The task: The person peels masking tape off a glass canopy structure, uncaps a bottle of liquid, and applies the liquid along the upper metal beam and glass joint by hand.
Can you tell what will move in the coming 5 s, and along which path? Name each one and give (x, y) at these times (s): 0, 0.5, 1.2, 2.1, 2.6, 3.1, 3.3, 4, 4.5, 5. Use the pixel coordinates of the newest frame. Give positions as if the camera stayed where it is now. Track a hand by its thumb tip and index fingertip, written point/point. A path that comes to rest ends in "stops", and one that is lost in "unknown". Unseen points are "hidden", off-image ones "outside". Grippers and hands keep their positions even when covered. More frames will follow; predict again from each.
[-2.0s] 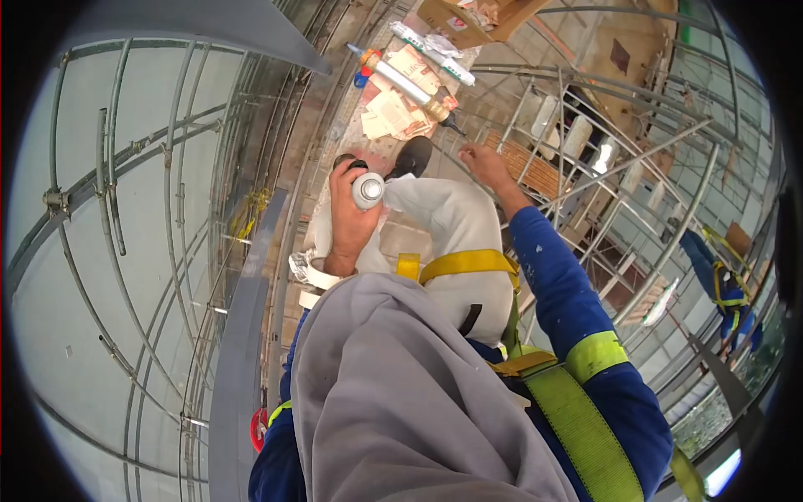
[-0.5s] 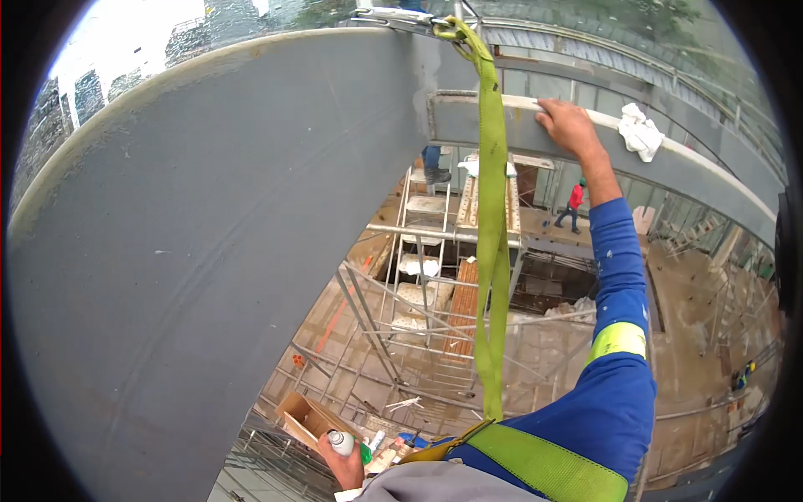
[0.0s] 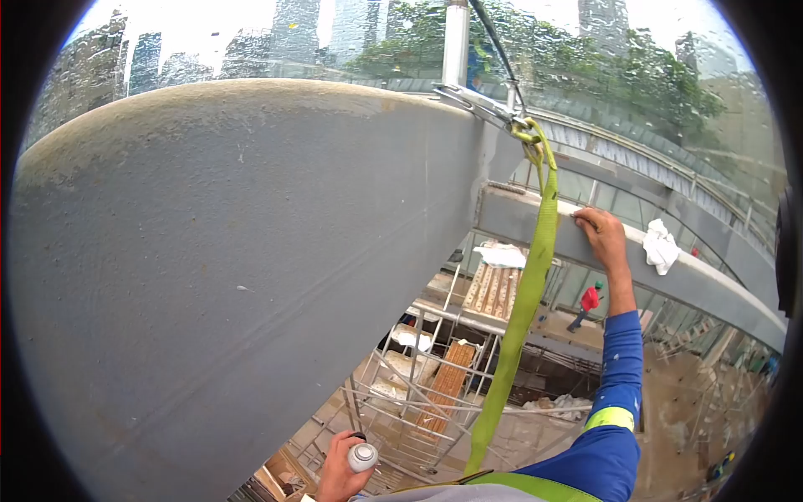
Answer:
clear plastic bottle of green soapy liquid: (361, 458) (412, 414) (423, 396) (419, 397) (421, 402) stops
black bottle cap: (358, 437) (418, 372) (428, 348) (430, 348) (429, 353) stops
small flat metal scraper: (567, 212) (587, 194) (557, 61) (513, 13) outside hidden hidden hidden hidden hidden
left hand: (376, 464)/(358, 442) (426, 432)/(425, 383) (436, 414)/(433, 357) (436, 421)/(432, 357) (434, 427)/(431, 359) (443, 428)/(431, 355) (444, 429)/(433, 357) (445, 432)/(433, 357) (440, 412)/(426, 368) (441, 410)/(428, 370)
right hand: (580, 221)/(580, 215) (588, 212)/(586, 205) (567, 53)/(560, 40) (508, 21)/(506, 19) outside outside outside stops

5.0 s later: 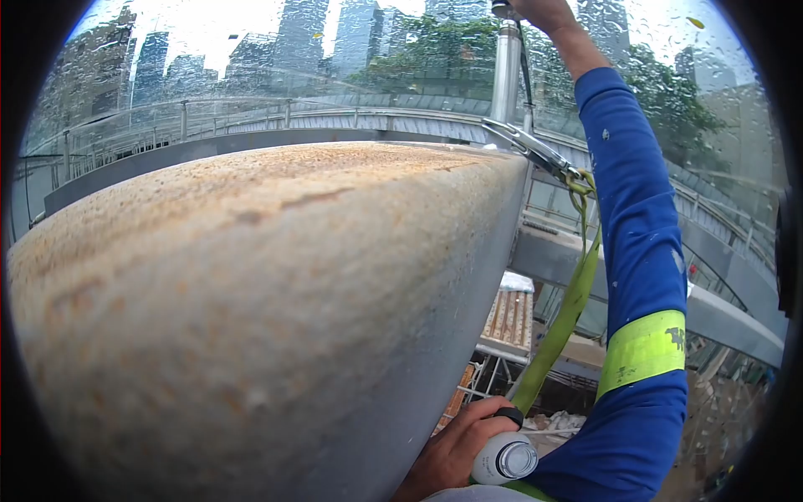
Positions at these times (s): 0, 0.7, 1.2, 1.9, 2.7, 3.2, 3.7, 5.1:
clear plastic bottle of green soapy liquid: (501, 461) (502, 460) (500, 460) (501, 461) (497, 456) (495, 442) (498, 427) (513, 391)
black bottle cap: (509, 415) (510, 415) (510, 415) (511, 415) (507, 412) (499, 397) hidden hidden
small flat metal scraper: hidden hidden hidden hidden hidden (613, 214) (593, 242) hidden
left hand: (517, 459)/(512, 428) (518, 458)/(514, 426) (517, 458)/(512, 427) (522, 466)/(514, 417) (510, 478)/(518, 421) (507, 447)/(508, 408) (511, 427)/(502, 392) (517, 397)/(512, 365)
right hand: (495, 3)/outside (496, 2)/outside (495, 4)/outside (496, 5)/outside (602, 28)/(599, 23) (626, 214)/(626, 213) (600, 239)/(604, 238) (553, 385)/(536, 365)

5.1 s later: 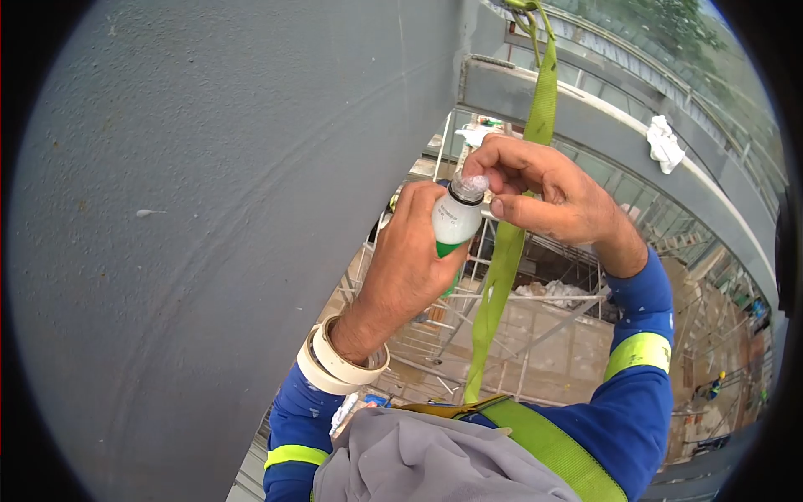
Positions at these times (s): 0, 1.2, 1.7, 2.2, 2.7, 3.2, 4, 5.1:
clear plastic bottle of green soapy liquid: (455, 226) (461, 229) (464, 238) (466, 238) (451, 243) (460, 248) (464, 251) (452, 252)
black bottle cap: hidden (452, 179) (456, 191) (457, 193) (446, 194) (453, 199) stops
left hand: (465, 235)/(448, 191) (474, 253)/(457, 186) (467, 268)/(459, 191) (467, 270)/(460, 194) (465, 265)/(449, 199) (465, 273)/(457, 199) (464, 276)/(458, 206) (465, 278)/(458, 211)

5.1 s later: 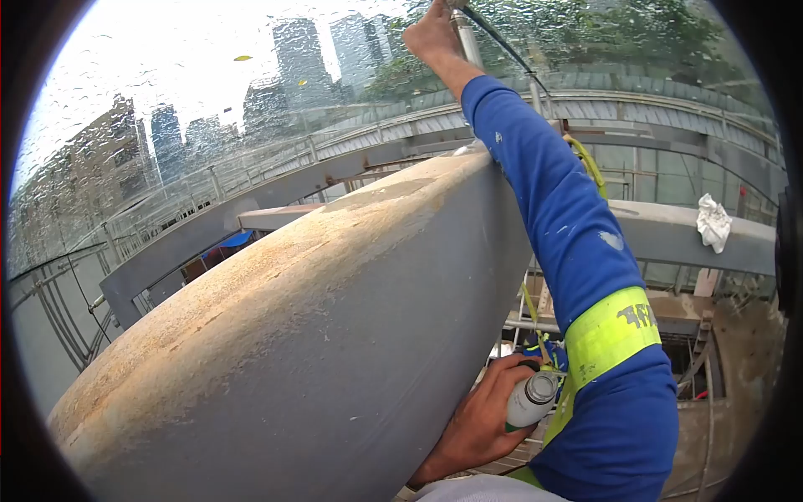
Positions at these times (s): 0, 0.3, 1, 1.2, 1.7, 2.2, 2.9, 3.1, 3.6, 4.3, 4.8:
right hand: (412, 29)/outside (412, 26)/outside (409, 27)/outside (414, 27)/outside (412, 27)/outside (430, 32)/(434, 36) (404, 43)/(426, 29) (405, 44)/(427, 29) (402, 44)/(423, 34) (405, 43)/(418, 34) (407, 47)/(425, 35)

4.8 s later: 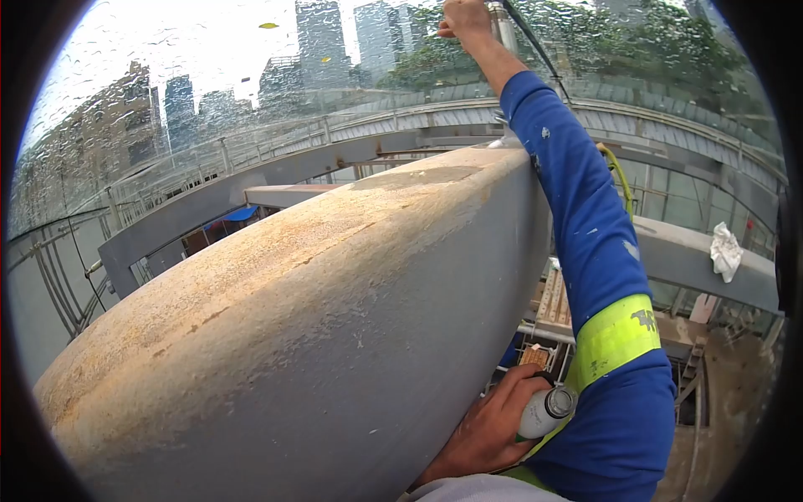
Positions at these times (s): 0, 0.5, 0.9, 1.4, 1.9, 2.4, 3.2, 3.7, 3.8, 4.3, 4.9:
clear plastic bottle of green soapy liquid: (543, 414) (543, 414) (537, 409) (500, 468) outside outside hidden hidden hidden hidden hidden
black bottle cap: (545, 376) (543, 376) (541, 371) (503, 427) outside outside hidden hidden hidden hidden hidden
left hand: (548, 431)/(548, 382) (549, 432)/(548, 384) (545, 429)/(545, 380) (518, 471)/(503, 432) outside outside unknown
right hand: (442, 33)/(462, 24) (443, 35)/(450, 31) (438, 31)/(450, 30) (518, 485)/(506, 470) outside unknown

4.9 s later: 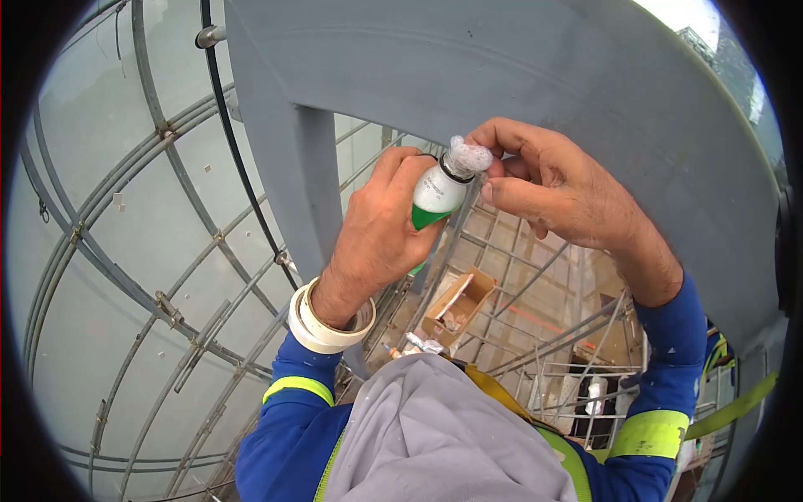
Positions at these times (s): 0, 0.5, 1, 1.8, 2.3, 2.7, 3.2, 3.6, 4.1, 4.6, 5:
clear plastic bottle of green soapy liquid: (438, 196) (286, 52) outside outside stops
left hand: (447, 209)/(435, 167) (311, 14)/(306, 2) unknown
right hand: (497, 187)/(469, 163) outside unknown

